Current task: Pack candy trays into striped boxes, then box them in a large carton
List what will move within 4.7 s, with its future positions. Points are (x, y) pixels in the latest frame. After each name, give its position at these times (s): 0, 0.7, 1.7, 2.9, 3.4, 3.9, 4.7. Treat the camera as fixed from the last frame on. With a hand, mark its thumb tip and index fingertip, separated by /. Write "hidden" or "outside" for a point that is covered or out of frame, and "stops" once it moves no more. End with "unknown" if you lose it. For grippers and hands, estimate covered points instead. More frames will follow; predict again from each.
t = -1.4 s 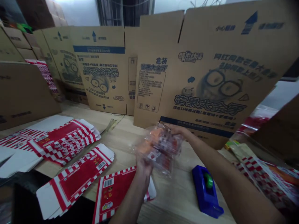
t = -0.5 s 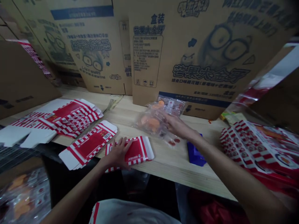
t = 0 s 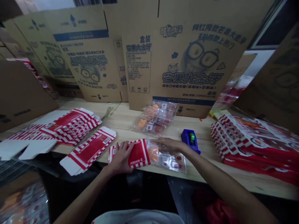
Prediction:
red and white striped box: (131, 154) (130, 155) (131, 153) (148, 184) (146, 186) (146, 185) (148, 189)
left hand: (132, 167)/(134, 143) (133, 168)/(135, 144) (136, 168)/(137, 144) (145, 161)/(142, 158) (145, 162)/(144, 167) (145, 160)/(144, 163) (147, 163)/(145, 167)
right hand: (160, 150)/(151, 141) (154, 151)/(149, 144) (149, 154)/(153, 149) (160, 165)/(164, 161) (160, 164)/(160, 168) (157, 161)/(159, 165) (159, 164)/(161, 168)

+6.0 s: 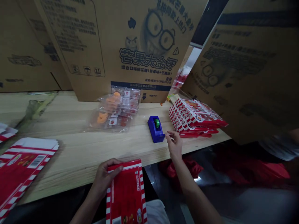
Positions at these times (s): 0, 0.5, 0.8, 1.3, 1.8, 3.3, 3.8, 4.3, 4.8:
red and white striped box: (126, 194) (125, 193) (125, 197) (130, 199) (131, 201) (206, 108) stops
red and white striped box: (16, 174) (16, 174) (16, 174) (16, 174) (16, 174) hidden outside (113, 161) (121, 161)
left hand: (123, 166)/(121, 167) (122, 165)/(120, 165) (123, 166)/(121, 165) (132, 168)/(130, 164) (133, 174)/(132, 168) unknown

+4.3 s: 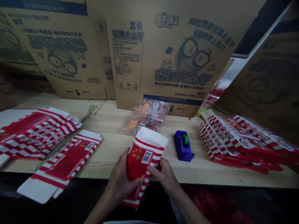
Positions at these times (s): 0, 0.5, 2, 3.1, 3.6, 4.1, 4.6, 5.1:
red and white striped box: (142, 165) (147, 167) (144, 193) (145, 201) (147, 197) (146, 193) (132, 192) (127, 204)
left hand: (139, 175)/(129, 148) (136, 174)/(136, 177) (136, 161)/(138, 160) (138, 169)/(139, 170) (138, 168)/(138, 167) (139, 164)/(138, 159) (143, 158)/(142, 156) (146, 169)/(145, 169)
right hand: (147, 166)/(145, 158) (156, 158)/(153, 156) (156, 161)/(155, 162) (157, 170)/(157, 171) (189, 151)/(189, 152) (191, 156)/(190, 158) (187, 161)/(187, 165) (147, 174)/(152, 176)

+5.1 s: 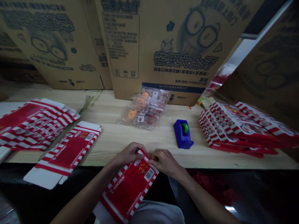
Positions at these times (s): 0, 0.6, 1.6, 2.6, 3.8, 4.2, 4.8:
clear-wrapped candy tray: hidden hidden (153, 127) (156, 152) (151, 152) hidden hidden
red and white striped box: (130, 187) (125, 176) (125, 152) (115, 162) (126, 160) (129, 152) (142, 187)
left hand: (147, 157)/(146, 156) (131, 151)/(133, 150) (129, 167)/(131, 140) (124, 171)/(123, 146) (131, 173)/(132, 146) (139, 160)/(125, 138) (138, 168)/(136, 161)
right hand: (148, 161)/(153, 163) (141, 152)/(143, 155) (148, 136)/(146, 138) (143, 139)/(137, 141) (153, 145)/(152, 140) (149, 154)/(157, 154) (153, 162)/(153, 161)

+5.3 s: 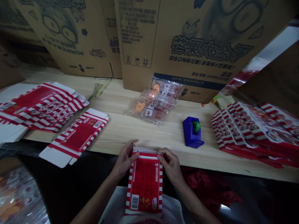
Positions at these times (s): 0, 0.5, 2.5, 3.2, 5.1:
red and white striped box: (145, 182) (145, 184) (148, 185) (153, 187) outside
left hand: (140, 153)/(139, 147) (140, 153)/(140, 154) (148, 154)/(146, 156) (158, 158)/(156, 160) unknown
right hand: (158, 155)/(158, 153) (155, 153)/(156, 154) (195, 148)/(192, 151) (158, 164)/(160, 155) (235, 150)/(240, 142)

